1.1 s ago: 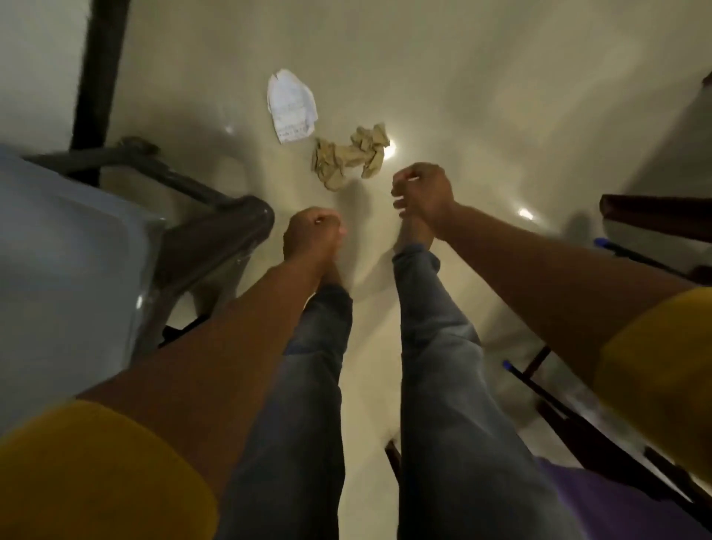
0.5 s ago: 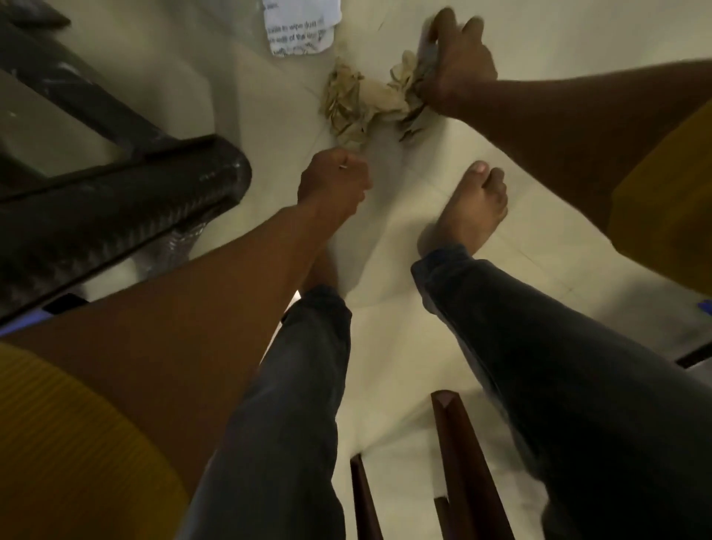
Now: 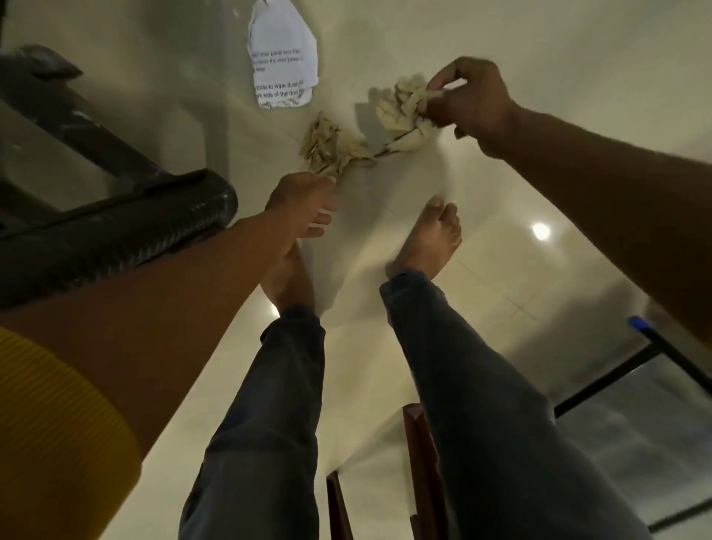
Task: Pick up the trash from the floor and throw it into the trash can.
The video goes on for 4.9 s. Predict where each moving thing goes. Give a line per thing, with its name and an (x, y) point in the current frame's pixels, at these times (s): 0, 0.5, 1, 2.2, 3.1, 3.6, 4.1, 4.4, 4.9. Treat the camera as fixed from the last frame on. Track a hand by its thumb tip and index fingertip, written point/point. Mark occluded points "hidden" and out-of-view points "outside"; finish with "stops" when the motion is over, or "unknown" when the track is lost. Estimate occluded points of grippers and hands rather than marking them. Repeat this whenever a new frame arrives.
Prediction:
crumpled brown paper: (404, 111) (309, 215) (263, 230) (253, 222) (373, 84) outside outside outside outside
crumpled brown paper: (330, 148) (330, 148) (324, 151) (262, 198) (370, 29) outside outside outside outside
white printed paper scrap: (283, 56) (283, 56) (283, 56) (283, 56) (408, 92) outside outside outside outside
left hand: (333, 183)/(335, 191) (331, 177)/(346, 188) (276, 190)/(283, 205) (255, 186)/(265, 193) outside outside outside outside outside
right hand: (423, 109)/(435, 94) (324, 201)/(323, 166) (342, 166)/(324, 139) (303, 66)/(319, 15) (506, 39)/(506, 36) outside outside outside outside

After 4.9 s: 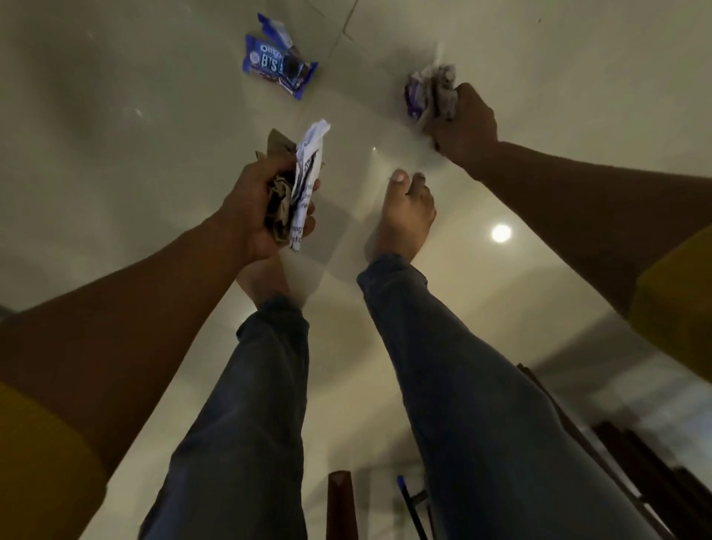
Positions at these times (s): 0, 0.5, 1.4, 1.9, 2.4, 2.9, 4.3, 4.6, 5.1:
crumpled brown paper: (278, 207) (269, 166) (199, 212) (178, 226) hidden hidden outside outside outside
crumpled brown paper: (279, 148) (248, 93) (167, 156) (135, 180) hidden hidden outside outside outside
white printed paper scrap: (307, 180) (292, 132) (209, 179) (190, 191) outside hidden outside outside outside
brown and purple wrapper: (431, 95) (320, 113) (229, 180) (209, 192) outside hidden outside outside outside
blue Oreo wrapper: (278, 61) (278, 61) (278, 61) (238, 72) hidden hidden outside hidden hidden
left hand: (302, 158)/(315, 181) (265, 94)/(309, 112) (186, 156)/(220, 150) (156, 176)/(185, 164) unknown
right hand: (435, 121)/(447, 113) (310, 139)/(321, 107) (285, 99)/(282, 47) (254, 94)/(257, 84) unknown

